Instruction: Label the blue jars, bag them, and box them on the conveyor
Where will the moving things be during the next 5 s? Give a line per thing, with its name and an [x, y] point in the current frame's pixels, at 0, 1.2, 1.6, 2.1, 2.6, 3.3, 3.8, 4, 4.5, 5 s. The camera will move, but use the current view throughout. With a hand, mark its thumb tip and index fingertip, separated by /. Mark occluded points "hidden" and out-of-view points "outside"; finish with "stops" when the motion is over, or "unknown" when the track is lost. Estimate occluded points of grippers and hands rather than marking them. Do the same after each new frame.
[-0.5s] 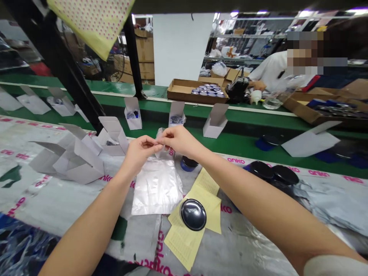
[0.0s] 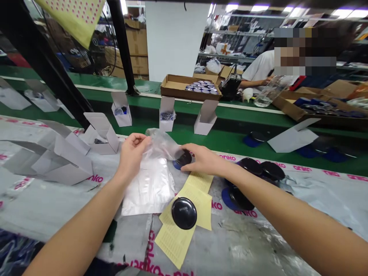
blue jar with black lid: [182, 159] [181, 153] [178, 159] [186, 154] [195, 112] [193, 120] [182, 115] stops
clear plastic bag: [161, 144] [175, 146] [178, 164] [185, 152] [194, 112] [188, 113] [182, 115] stops
clear plastic bag: hidden hidden hidden hidden hidden hidden [149, 180] [150, 178] [151, 163] [160, 159]
left hand: [152, 138]/[146, 139] [172, 155]/[171, 159] [174, 150]/[171, 154] [187, 121]/[180, 120] [197, 126]/[191, 115] [184, 129]/[183, 118] [153, 164]/[151, 159] [152, 163]/[150, 161] [151, 143]/[150, 146] [167, 151]/[155, 149]
right hand: [184, 168]/[177, 150] [180, 138]/[185, 145] [177, 148]/[189, 153] [181, 164]/[183, 156] [193, 118]/[191, 111] [190, 130]/[187, 120] [180, 194]/[178, 188] [180, 185]/[178, 184] [165, 169]/[164, 162] [157, 146]/[162, 151]

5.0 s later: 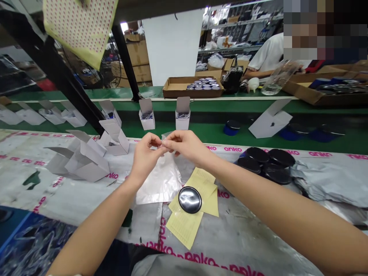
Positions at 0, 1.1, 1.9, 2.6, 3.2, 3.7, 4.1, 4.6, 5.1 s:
blue jar with black lid: [190, 199] [190, 199] [195, 173] [197, 159] [189, 161] [276, 96] [254, 116] [247, 124] [231, 127]
blue jar with black lid: [232, 127] [232, 127] [232, 127] [232, 127] [232, 127] [232, 127] [213, 124] [191, 155] [188, 158]
clear plastic bag: [164, 153] [172, 157] [191, 153] [194, 145] [188, 156] [275, 93] [253, 114] [246, 118] [235, 123]
yellow label sheet: [186, 220] [186, 220] [186, 220] [186, 220] [186, 220] [186, 220] [186, 220] [186, 220] [191, 203]
left hand: [170, 145]/[159, 145] [168, 150]/[163, 147] [186, 163]/[189, 163] [188, 164]/[189, 163] [192, 153]/[185, 157] [212, 130]/[205, 123] [214, 133]/[210, 119] [198, 165]/[194, 145] [200, 178]/[201, 176]
right hand: [160, 142]/[165, 146] [192, 200]/[191, 169] [189, 180]/[194, 165] [198, 154]/[201, 154] [180, 172]/[184, 154] [262, 107]/[260, 98] [247, 123]/[244, 118] [250, 126]/[246, 117] [206, 181]/[207, 178]

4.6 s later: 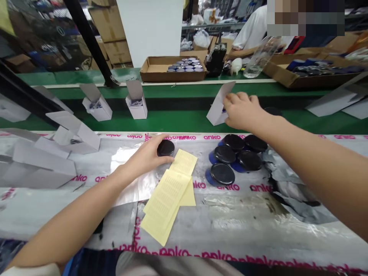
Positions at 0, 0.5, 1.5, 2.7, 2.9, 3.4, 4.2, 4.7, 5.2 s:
blue jar with black lid: [224, 110] [188, 115] stops
blue jar with black lid: [166, 149] [162, 153] [162, 153] [162, 153] [162, 153] [162, 153] [164, 154] [161, 153] [164, 158]
clear plastic bag: [216, 103] [191, 111] stops
left hand: [174, 158]/[171, 137] [173, 173]/[175, 171] [181, 182]/[182, 171] [182, 177]/[175, 165] [182, 177]/[174, 167] [181, 183]/[179, 168] [168, 165]/[166, 144] [168, 167]/[158, 143] [166, 170]/[162, 151]
right hand: [227, 112]/[225, 102] [182, 174]/[184, 170] [186, 173]/[183, 179] [175, 174]/[174, 176] [174, 175]/[175, 177] [183, 162]/[182, 162] [179, 150]/[173, 151] [188, 150]/[181, 151] [190, 150]/[185, 149]

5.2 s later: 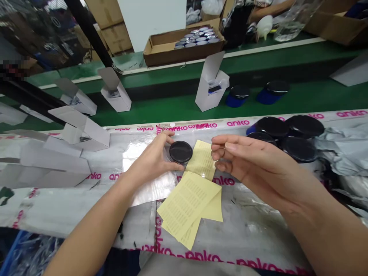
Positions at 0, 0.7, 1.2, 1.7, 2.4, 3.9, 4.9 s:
yellow label sheet: [189, 202] [189, 202] [189, 202] [189, 202] [189, 202] [193, 211] [202, 205]
left hand: [184, 166]/[177, 144] [178, 160]/[181, 123] [179, 161]/[188, 140] [184, 170]/[193, 145] [182, 170]/[193, 145] [194, 192]/[204, 160] [213, 142]/[211, 132]
right hand: [220, 142]/[211, 140] [209, 150]/[205, 144] [198, 160]/[203, 162] [185, 158]/[188, 164] [186, 157]/[187, 162] [212, 186]/[200, 172] [264, 143]/[266, 153]

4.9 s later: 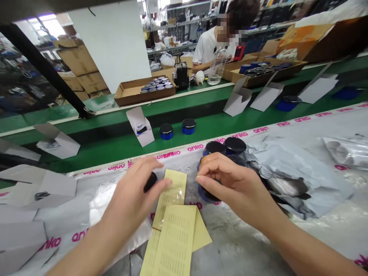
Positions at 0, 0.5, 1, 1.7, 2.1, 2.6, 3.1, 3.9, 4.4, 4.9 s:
blue jar with black lid: [166, 131] [165, 128] [168, 129] [158, 186] [151, 191] [153, 192] [154, 192] [154, 178] [159, 155] [159, 155]
yellow label sheet: [175, 242] [175, 242] [175, 242] [175, 242] [175, 242] [175, 242] [175, 242] [175, 242] [176, 249] [173, 237]
left hand: [169, 176]/[167, 168] [175, 133]/[169, 126] [175, 135]/[165, 119] [161, 203]/[158, 173] [158, 210]/[152, 179] [161, 209]/[154, 180] [162, 210]/[154, 180] [166, 198]/[152, 160] [161, 164]/[153, 143] [179, 226]/[173, 213]
right hand: [198, 175]/[201, 183] [205, 171]/[208, 178] [208, 168]/[211, 175] [168, 195]/[173, 200] [158, 197]/[163, 202] [160, 197]/[162, 203] [162, 192]/[163, 199] [185, 160]/[186, 161] [184, 216]/[178, 201] [178, 215]/[168, 204]

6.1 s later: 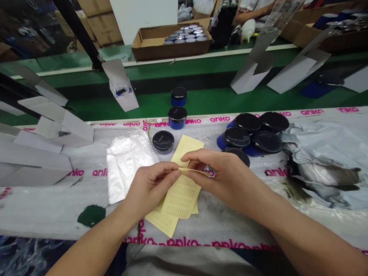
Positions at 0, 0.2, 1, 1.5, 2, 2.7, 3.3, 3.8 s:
yellow label sheet: [183, 190] [179, 190] [175, 180] [176, 180] [175, 185] [176, 198] [173, 202] [183, 194]
left hand: [179, 172]/[184, 171] [178, 173]/[178, 176] [172, 168]/[173, 163] [175, 170]/[178, 171] [179, 174]/[184, 174] [185, 178]/[187, 172] [186, 182]/[184, 181] [185, 180]/[187, 165]
right hand: [187, 169]/[181, 168] [188, 168]/[177, 162] [190, 169]/[182, 161] [185, 177]/[175, 161] [185, 170]/[183, 176] [185, 169]/[186, 175] [181, 174]/[184, 181] [197, 145]/[203, 154]

